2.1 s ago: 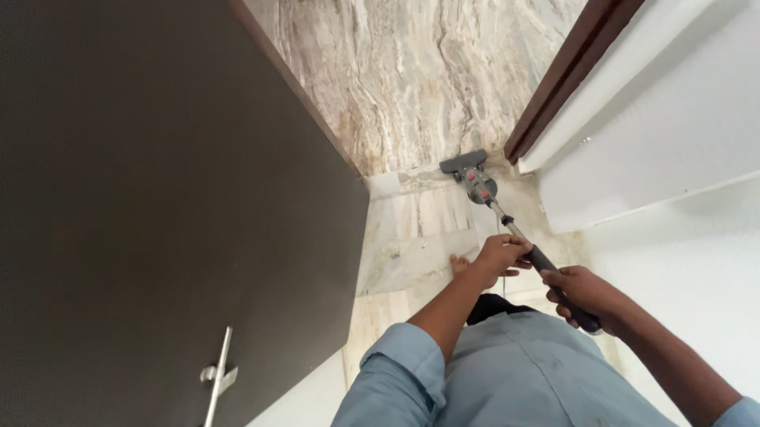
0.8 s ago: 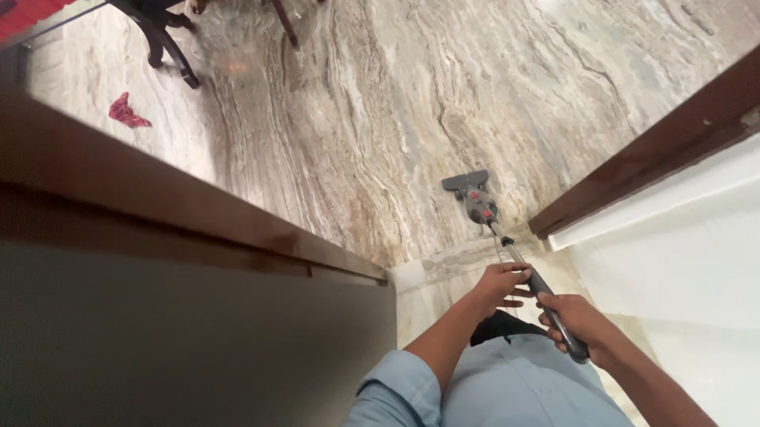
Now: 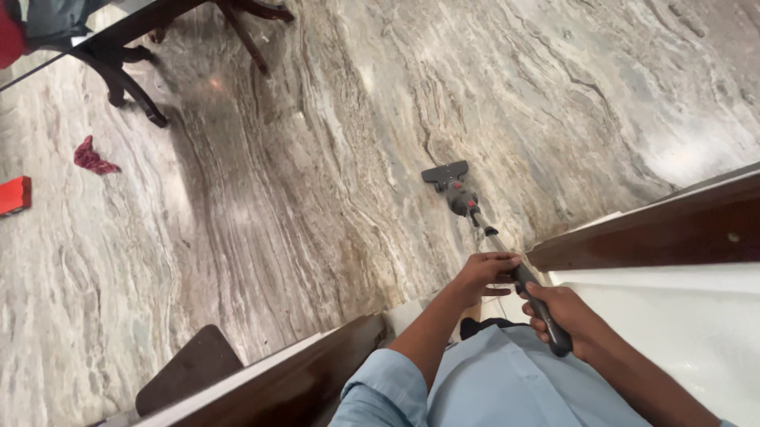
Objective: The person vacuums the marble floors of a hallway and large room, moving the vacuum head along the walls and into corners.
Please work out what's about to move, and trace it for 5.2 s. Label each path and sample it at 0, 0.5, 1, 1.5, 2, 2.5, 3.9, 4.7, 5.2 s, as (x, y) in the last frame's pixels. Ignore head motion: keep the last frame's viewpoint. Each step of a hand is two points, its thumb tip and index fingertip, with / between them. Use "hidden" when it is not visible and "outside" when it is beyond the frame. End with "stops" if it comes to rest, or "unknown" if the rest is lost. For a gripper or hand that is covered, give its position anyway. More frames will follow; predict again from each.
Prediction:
grey and red stick vacuum cleaner: (463, 202) (449, 145) (424, 91) (420, 56) (425, 8) outside outside outside outside
left hand: (516, 261)/(519, 260) (495, 200)/(494, 200) (464, 144)/(465, 153) (459, 106)/(458, 115) (461, 56)/(460, 68) (463, 13)/(462, 27) outside outside outside
right hand: (531, 285)/(523, 299) (505, 221)/(497, 235) (470, 163)/(464, 177) (461, 120)/(452, 133) (462, 63)/(452, 80) (464, 18)/(455, 34) outside outside outside

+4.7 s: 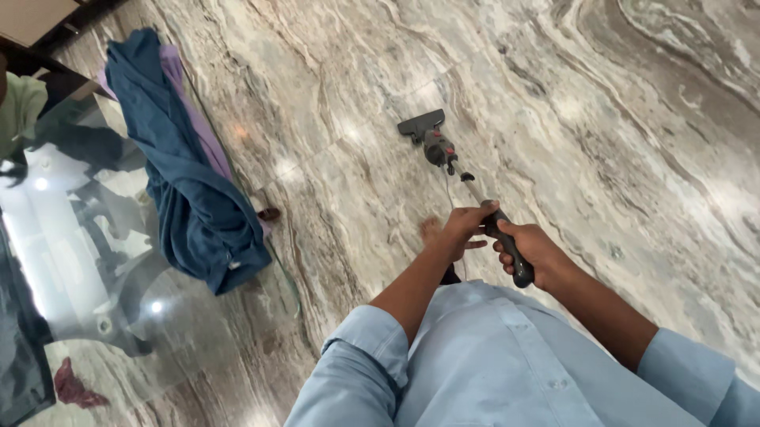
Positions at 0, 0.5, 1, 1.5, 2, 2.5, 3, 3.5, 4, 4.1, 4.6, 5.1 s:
grey and red stick vacuum cleaner: (439, 151) (416, 75) (414, 11) outside outside outside outside outside outside outside outside outside
left hand: (495, 204)/(493, 219) (472, 127)/(470, 147) (465, 60)/(466, 83) (448, 5)/(452, 26) outside outside outside outside outside outside outside outside
right hand: (503, 222)/(495, 237) (478, 141)/(469, 157) (473, 69)/(465, 86) (456, 20)/(446, 34) outside outside outside outside outside outside outside outside

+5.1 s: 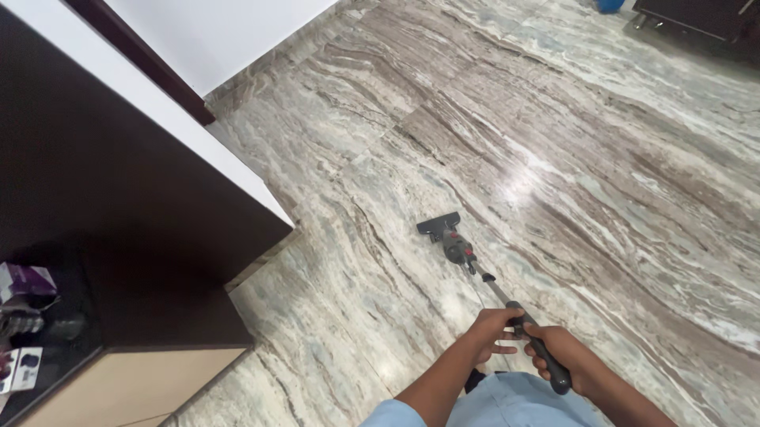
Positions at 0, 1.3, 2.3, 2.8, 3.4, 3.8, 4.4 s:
grey and red stick vacuum cleaner: (457, 249) (410, 135) (393, 71) (375, 51) (350, 36) (345, 28) (339, 8)
left hand: (519, 313)/(522, 320) (463, 171)/(465, 184) (440, 104)/(442, 114) (422, 73)/(422, 84) (397, 51)/(399, 67) (392, 41)/(395, 58) (381, 21)/(385, 35)
right hand: (527, 324)/(529, 345) (468, 176)/(462, 189) (440, 96)/(445, 108) (421, 70)/(421, 83) (396, 50)/(393, 63) (392, 40)/(391, 50) (379, 21)/(378, 35)

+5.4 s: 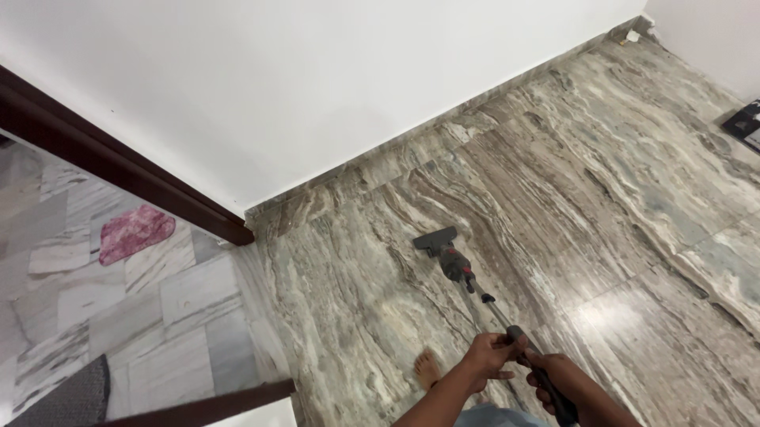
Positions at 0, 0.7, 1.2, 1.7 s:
grey and red stick vacuum cleaner: (456, 266) (427, 241) (419, 212) (418, 182)
left hand: (524, 335)/(520, 347) (485, 301)/(486, 311) (469, 258)/(467, 269) (452, 207)/(449, 215)
right hand: (530, 350)/(525, 369) (490, 311)/(482, 327) (477, 263)/(463, 276) (464, 211)/(452, 224)

